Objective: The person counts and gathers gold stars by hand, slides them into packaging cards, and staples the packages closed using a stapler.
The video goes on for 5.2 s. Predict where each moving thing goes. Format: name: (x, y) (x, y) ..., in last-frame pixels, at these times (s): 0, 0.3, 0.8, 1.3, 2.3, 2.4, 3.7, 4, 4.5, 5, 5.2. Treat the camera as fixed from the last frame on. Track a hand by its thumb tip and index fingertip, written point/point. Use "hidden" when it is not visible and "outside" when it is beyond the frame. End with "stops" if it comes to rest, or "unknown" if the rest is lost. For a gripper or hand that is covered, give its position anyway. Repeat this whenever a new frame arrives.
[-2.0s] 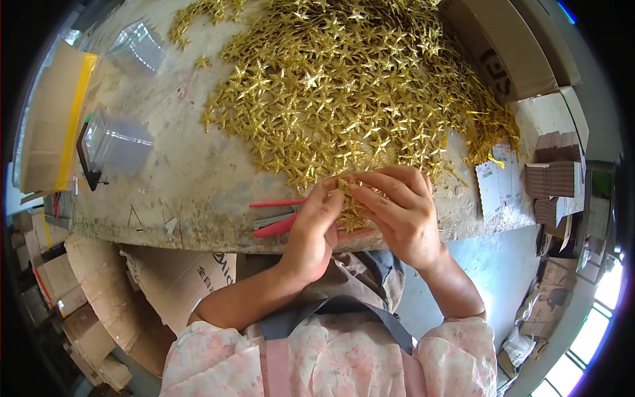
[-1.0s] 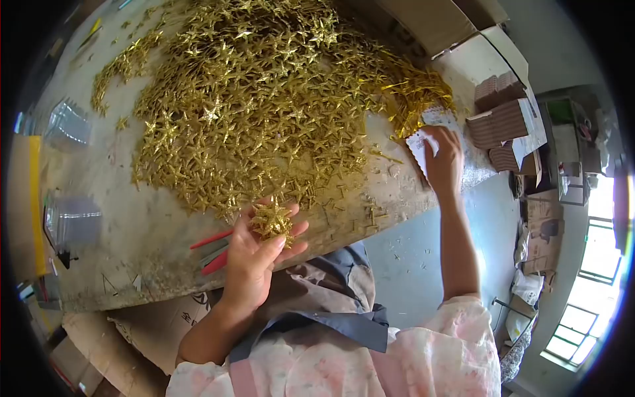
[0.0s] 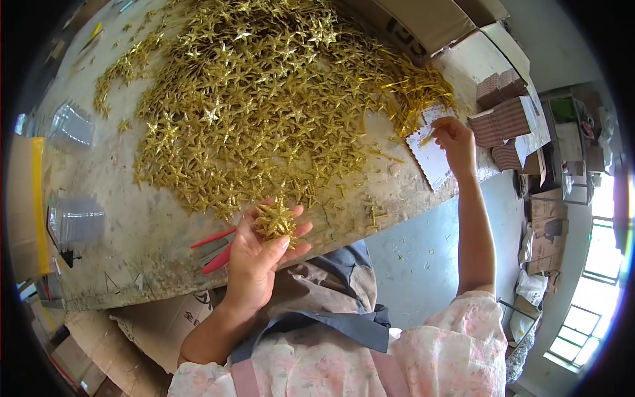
bunch of gold stars in clear blister: (275, 220) (275, 219) (277, 217) (265, 217) (276, 217) (274, 219) hidden hidden (264, 209) (288, 218) (286, 223)
Christmas packaging card: (430, 154) (430, 154) (430, 154) (430, 154) (430, 154) (430, 154) (279, 214) (288, 214) (254, 212) (281, 218) (278, 217)
gold twist tie: (428, 139) (417, 141) (323, 208) (267, 239) hidden hidden hidden hidden hidden hidden hidden
left hand: (285, 238)/(274, 198) (286, 237)/(275, 197) (259, 215)/(275, 194) (238, 216)/(264, 195) (261, 223)/(271, 193) (264, 224)/(269, 195) (268, 221)/(280, 202) (279, 221)/(286, 200) (254, 215)/(281, 190) (249, 219)/(273, 210) (243, 219)/(267, 209)
right hand: (437, 132)/(433, 126) (433, 130)/(428, 127) (335, 212)/(331, 200) (286, 244)/(272, 233) (295, 260)/(282, 248) (301, 256)/(286, 246) (312, 221)/(320, 201) (298, 229)/(299, 198) (285, 250)/(270, 218) (313, 207)/(315, 216) (310, 211)/(310, 217)

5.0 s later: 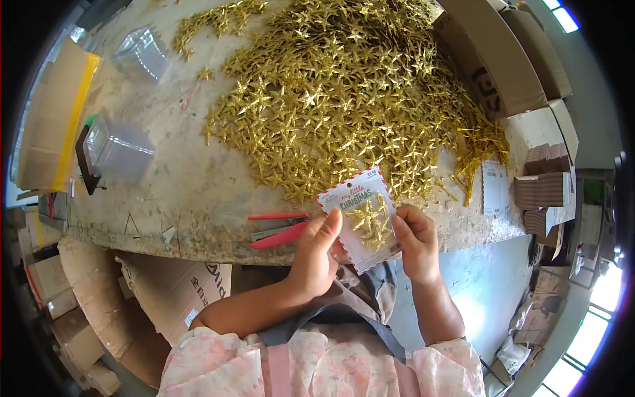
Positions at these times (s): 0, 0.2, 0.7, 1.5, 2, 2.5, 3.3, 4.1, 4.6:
left hand: (338, 210)/(359, 209) (329, 208)/(351, 206) (360, 230)/(364, 207) (366, 231)/(372, 211) (368, 231)/(374, 208) (366, 227)/(371, 206) (368, 233)/(373, 209) (363, 232)/(370, 210) (363, 229)/(372, 205)
right hand: (393, 218)/(389, 225) (388, 219)/(384, 225) (391, 219)/(387, 220) (399, 220)/(392, 222) stops

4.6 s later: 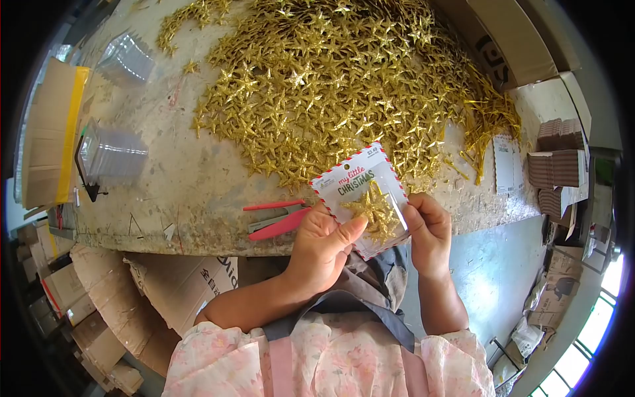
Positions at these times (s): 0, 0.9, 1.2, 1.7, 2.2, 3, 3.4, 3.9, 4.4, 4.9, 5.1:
bunch of gold stars in clear blister: (374, 209) (378, 209) (378, 207) (375, 207) (370, 204) (369, 206) (364, 202) (204, 178) (252, 185) (304, 172) (308, 163)
Christmas packaging card: (364, 200) (367, 200) (368, 198) (364, 198) (361, 196) (360, 195) (361, 193) (201, 172) (243, 179) (295, 159) (302, 152)
pink stapler: (275, 220) (275, 220) (275, 220) (275, 220) (275, 220) (275, 220) (275, 220) (265, 226) (315, 230) (330, 217) (328, 208)
right hand: (405, 207)/(401, 212) (407, 207)/(402, 212) (408, 207)/(403, 212) (405, 204)/(399, 213) (405, 210)/(396, 212) (410, 216)/(402, 215) (485, 193)/(484, 183) (287, 232)/(278, 200) (318, 248)/(316, 205) (331, 233)/(334, 217) (329, 224)/(333, 213)

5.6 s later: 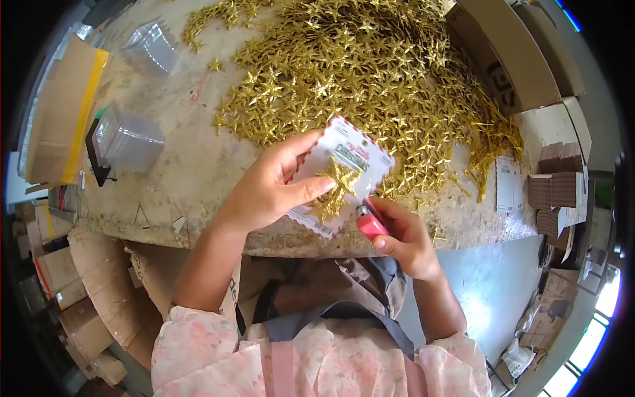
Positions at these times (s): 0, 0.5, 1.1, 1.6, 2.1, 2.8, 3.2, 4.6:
bunch of gold stars in clear blister: (335, 187) (354, 178) (343, 163) (339, 176) (361, 168) (358, 178) (362, 166) (103, 260)
Christmas packaging card: (337, 177) (353, 169) (348, 159) (339, 170) (359, 163) (353, 177) (355, 163) (105, 262)
pink stapler: (370, 221) (369, 217) (373, 225) (382, 230) (373, 215) (374, 219) (374, 206) (311, 240)
left hand: (332, 182)/(339, 139) (356, 238)/(363, 200) (314, 177)/(324, 166) (317, 175)/(322, 142) (378, 211)/(375, 201) (345, 186)/(348, 140) (349, 221)/(348, 181) (112, 284)/(114, 255)
right hand: (375, 242)/(364, 199) (367, 235)/(363, 213) (374, 244)/(369, 207) (389, 250)/(370, 214) (373, 229)/(367, 205) (379, 233)/(367, 204) (371, 222)/(366, 204) (318, 252)/(322, 210)

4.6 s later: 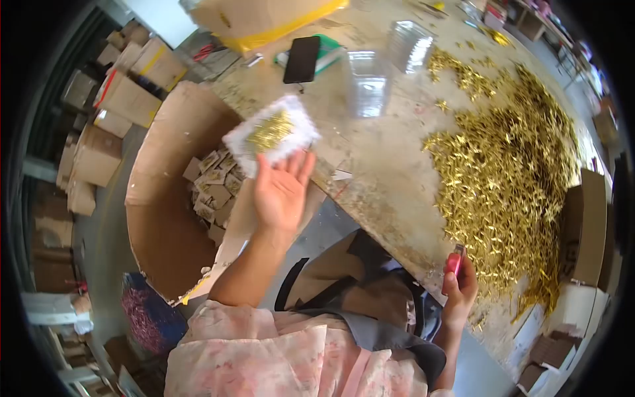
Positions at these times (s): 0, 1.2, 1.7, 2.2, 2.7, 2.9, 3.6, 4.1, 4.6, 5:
pink stapler: (454, 263) (470, 297) (449, 273) (450, 274) (437, 264) (418, 251) (403, 231) (414, 236) stops
clear plastic blister tray: hidden hidden hidden hidden (391, 77) (391, 77) (414, 87) (468, 102) (498, 236) (472, 234)
left hand: (256, 154)/(285, 139) (555, 270)/(548, 267) outside outside (413, 196)/(422, 177) (380, 88)/(378, 74) (378, 75)/(381, 75) (421, 105)/(429, 105) (488, 235)/(485, 200) (459, 231)/(464, 216)
right hand: (450, 274)/(458, 253) (467, 299)/(479, 288) (447, 283)/(474, 265) (448, 282)/(472, 267) (438, 273)/(461, 251) (422, 262)/(439, 240) (417, 249)/(439, 222) (435, 245)/(458, 219) (470, 266)/(483, 254) (493, 191)/(505, 172)

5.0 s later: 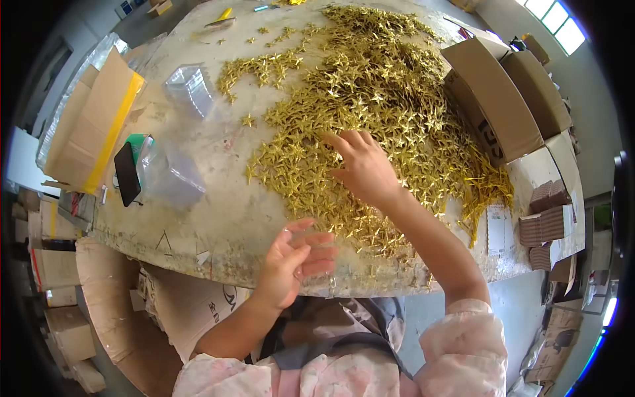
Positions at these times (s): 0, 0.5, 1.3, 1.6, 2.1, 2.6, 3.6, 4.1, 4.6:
clear plastic blister tray: (311, 250) (314, 246) (342, 228) (351, 229) (357, 236) (358, 238) (355, 241) (357, 246) (361, 245)
handful of gold stars: hidden (386, 145) (380, 198) (377, 219) (369, 232) (370, 236) (359, 240) (360, 245) (363, 243)
left hand: (308, 246)/(310, 223) (320, 243)/(326, 221) (338, 219)/(345, 207) (360, 239)/(351, 212) (366, 249)/(357, 218) (362, 250)/(357, 219) (358, 248)/(357, 221) (353, 235)/(358, 225) (352, 235)/(359, 224)
right hand: (334, 168)/(333, 139) (376, 144)/(379, 141) (378, 205)/(376, 195) (386, 219)/(387, 215) (388, 226)/(389, 222) (388, 236)/(385, 226) (392, 255)/(386, 247) (388, 264)/(381, 252) (422, 237)/(406, 219)

